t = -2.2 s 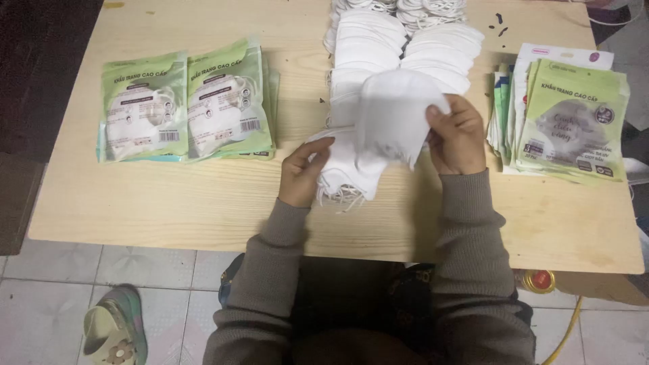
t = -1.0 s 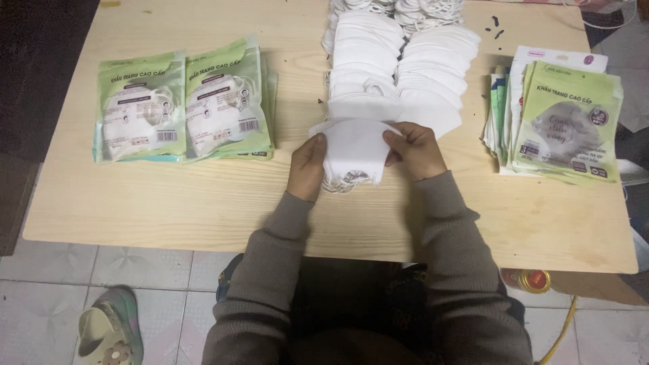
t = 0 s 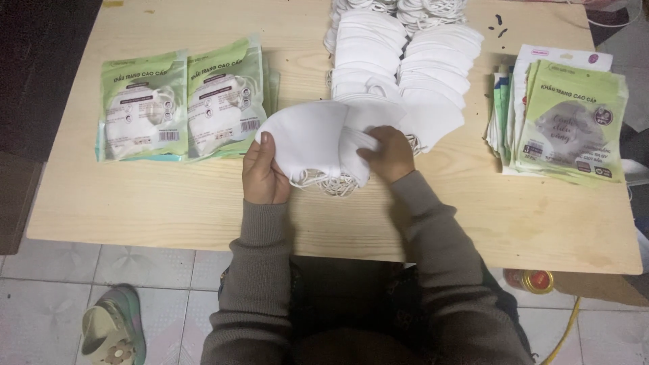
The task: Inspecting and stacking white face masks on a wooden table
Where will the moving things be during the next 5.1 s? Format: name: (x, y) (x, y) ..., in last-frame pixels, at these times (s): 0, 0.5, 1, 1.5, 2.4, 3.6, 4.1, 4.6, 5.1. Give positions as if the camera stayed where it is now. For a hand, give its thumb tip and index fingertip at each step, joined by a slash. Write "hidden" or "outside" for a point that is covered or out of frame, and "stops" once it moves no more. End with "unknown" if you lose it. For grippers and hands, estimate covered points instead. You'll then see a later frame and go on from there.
stack of white face masks: (304, 138) (335, 159) (339, 162) (337, 162) (340, 163) (344, 169) (343, 168) (335, 164) (329, 164)
white face mask: (357, 152) (379, 126) (385, 120) (409, 99) (355, 155) hidden hidden hidden hidden
white face mask: hidden hidden hidden hidden hidden (381, 116) (384, 126) (392, 127) (368, 150)
left hand: (265, 133)/(276, 121) (309, 143)/(316, 136) (317, 147)/(324, 142) (315, 147)/(322, 142) (317, 143)/(327, 137) (324, 149)/(331, 144) (324, 149)/(330, 145) (315, 147)/(320, 142) (312, 144)/(319, 138)
right hand: (357, 151)/(365, 136) (398, 128)/(413, 111) (406, 117)/(414, 110) (445, 100)/(453, 90) (365, 141)/(363, 133) (366, 139)/(364, 133) (402, 129)/(413, 116) (411, 115)/(416, 108) (391, 133)/(392, 125)

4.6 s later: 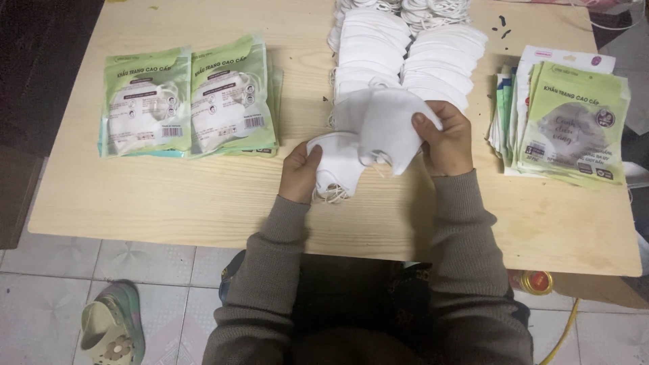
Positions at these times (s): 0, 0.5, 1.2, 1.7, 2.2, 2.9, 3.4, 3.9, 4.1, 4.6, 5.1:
white face mask: (396, 126) (371, 148) (353, 152) hidden hidden hidden hidden hidden hidden hidden hidden
white face mask: hidden hidden hidden (378, 115) (377, 119) (386, 115) (394, 140) (371, 146) (379, 148) (376, 154) (360, 156)
left hand: (317, 145)/(322, 141) (314, 142)/(322, 136) (314, 141)/(321, 135) (311, 140)/(322, 135) (325, 148)/(328, 139) (322, 147)/(325, 138) (319, 144)/(324, 137) (306, 138)/(313, 134) (312, 140)/(319, 136) stops
right hand: (415, 115)/(419, 107) (395, 132)/(396, 124) (364, 138)/(366, 131) (360, 141)/(365, 132) (389, 135)/(408, 110) (416, 110)/(424, 108) (414, 123)/(420, 112) (401, 134)/(402, 126) (395, 138)/(393, 130) (398, 140)/(398, 129) (379, 144)/(380, 136)

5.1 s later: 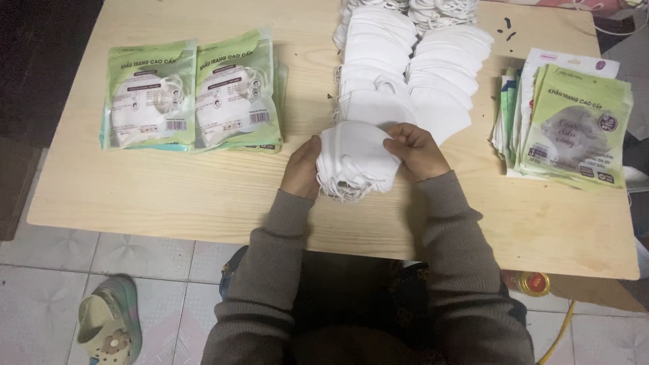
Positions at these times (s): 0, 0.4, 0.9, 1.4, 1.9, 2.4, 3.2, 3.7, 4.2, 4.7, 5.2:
stack of white face masks: (347, 162) (345, 165) (350, 163) (341, 169) (354, 164) (354, 167) (357, 160) (367, 162) (372, 157) (367, 166) hidden
white face mask: hidden hidden hidden hidden (378, 111) (376, 116) (363, 150) hidden hidden hidden hidden
stack of white face masks: hidden hidden hidden hidden hidden hidden hidden (375, 111) (392, 108) (400, 121) (372, 151)
left hand: (319, 133)/(330, 129) (323, 139)/(329, 133) (320, 139)/(329, 134) (326, 141)/(331, 134) (328, 139)/(334, 133) (332, 149)/(335, 129) (338, 141)/(342, 137) (348, 141)/(354, 140) (356, 139)/(359, 137) (352, 123)/(358, 114) (336, 135)/(348, 124)
right hand: (384, 141)/(385, 134) (391, 135)/(392, 127) (381, 144)/(383, 133) (397, 133)/(398, 124) (374, 147)/(374, 141) (393, 136)/(414, 107) (385, 143)/(383, 136) (396, 118)/(423, 89) (430, 102)/(430, 107) (450, 104)/(454, 101) (409, 133)/(412, 131)

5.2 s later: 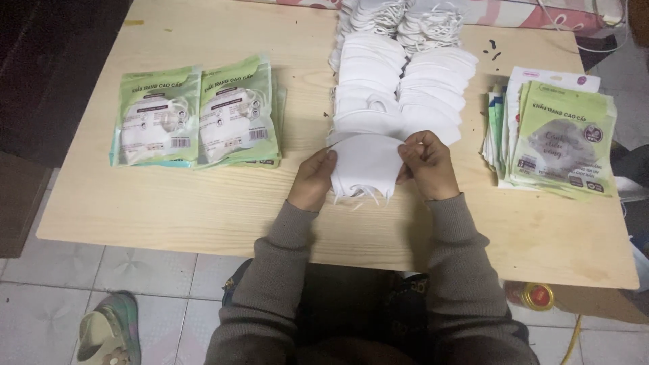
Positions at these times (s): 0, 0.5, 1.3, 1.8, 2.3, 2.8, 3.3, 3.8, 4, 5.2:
stack of white face masks: (366, 164) (316, 168) (301, 165) (307, 169) (310, 170) (319, 171) (337, 177) (327, 172) (321, 166) (342, 182)
white face mask: hidden (360, 156) (360, 156) (361, 153) (381, 143) (367, 165) (340, 175) hidden hidden hidden
white face mask: hidden hidden hidden hidden hidden hidden hidden (373, 158) (387, 151) (349, 178)
left hand: (332, 150)/(343, 140) (290, 157)/(304, 148) (271, 151)/(278, 141) (280, 153)/(287, 144) (283, 154)/(292, 146) (303, 156)/(315, 152) (317, 160)/(325, 151) (305, 157)/(313, 149) (296, 153)/(304, 146) (319, 160)/(328, 152)
right hand: (401, 148)/(404, 146) (372, 151)/(385, 132) (372, 153)/(383, 142) (373, 156)/(379, 145) (411, 133)/(419, 130) (382, 149)/(386, 139) (365, 152)/(365, 145) (390, 144)/(395, 136) (408, 143)/(415, 134) (360, 162)/(359, 149)

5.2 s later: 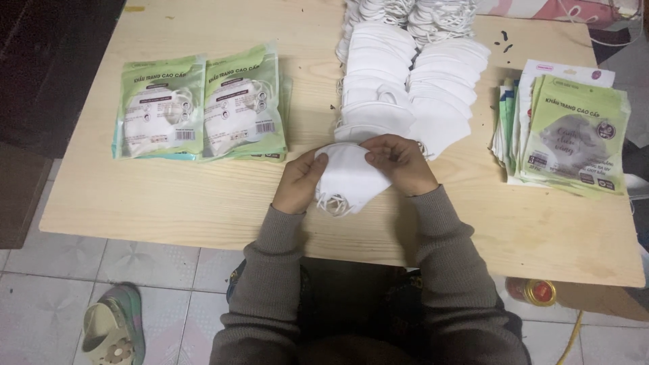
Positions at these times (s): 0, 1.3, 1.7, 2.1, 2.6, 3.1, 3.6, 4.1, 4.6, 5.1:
stack of white face masks: (348, 176) (321, 157) (328, 166) (348, 182) (430, 199) (392, 189) (385, 182) (383, 183) (373, 189) (358, 180)
white face mask: hidden (379, 150) (379, 167) (352, 180) hidden hidden hidden hidden hidden hidden
left hand: (324, 154)/(333, 146) (288, 143)/(296, 135) (310, 147)/(319, 143) (334, 161)/(339, 151) (326, 203)/(339, 198) (285, 236)/(294, 224) (267, 275)/(271, 254) (318, 189)/(308, 167) (371, 193)/(362, 163) (344, 168)/(342, 152)
right hand: (366, 156)/(365, 143) (408, 136)/(405, 135) (399, 145)/(400, 139) (356, 171)/(367, 133) (449, 190)/(455, 184) (403, 182)/(409, 173) (397, 170)/(402, 163) (395, 174)/(399, 164) (372, 176)/(373, 162) (388, 140)/(396, 122)

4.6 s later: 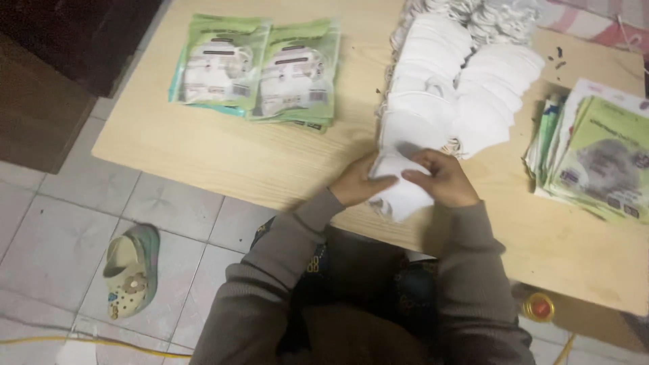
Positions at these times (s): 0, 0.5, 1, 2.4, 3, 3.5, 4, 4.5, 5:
stack of white face masks: (402, 185) (387, 174) (373, 160) (392, 176) (390, 174) (389, 174) (386, 178) stops
white face mask: (411, 132) (411, 132) (424, 145) (401, 171) (401, 168) hidden hidden hidden hidden
white face mask: hidden hidden hidden hidden hidden (418, 135) (418, 135) (422, 139) (459, 127)
left hand: (400, 187)/(396, 158) (376, 161)/(377, 146) (357, 150)/(358, 140) (373, 153)/(380, 146) (371, 153)/(376, 144) (372, 144)/(376, 139) (372, 159)/(375, 146) stops
right hand: (403, 172)/(406, 160) (424, 143)/(435, 128) (442, 142)/(451, 140) (415, 159)/(421, 150) (427, 156)/(431, 150) (419, 159)/(422, 156) (424, 157)/(443, 136) (446, 145)/(451, 143) (491, 136)/(495, 136)

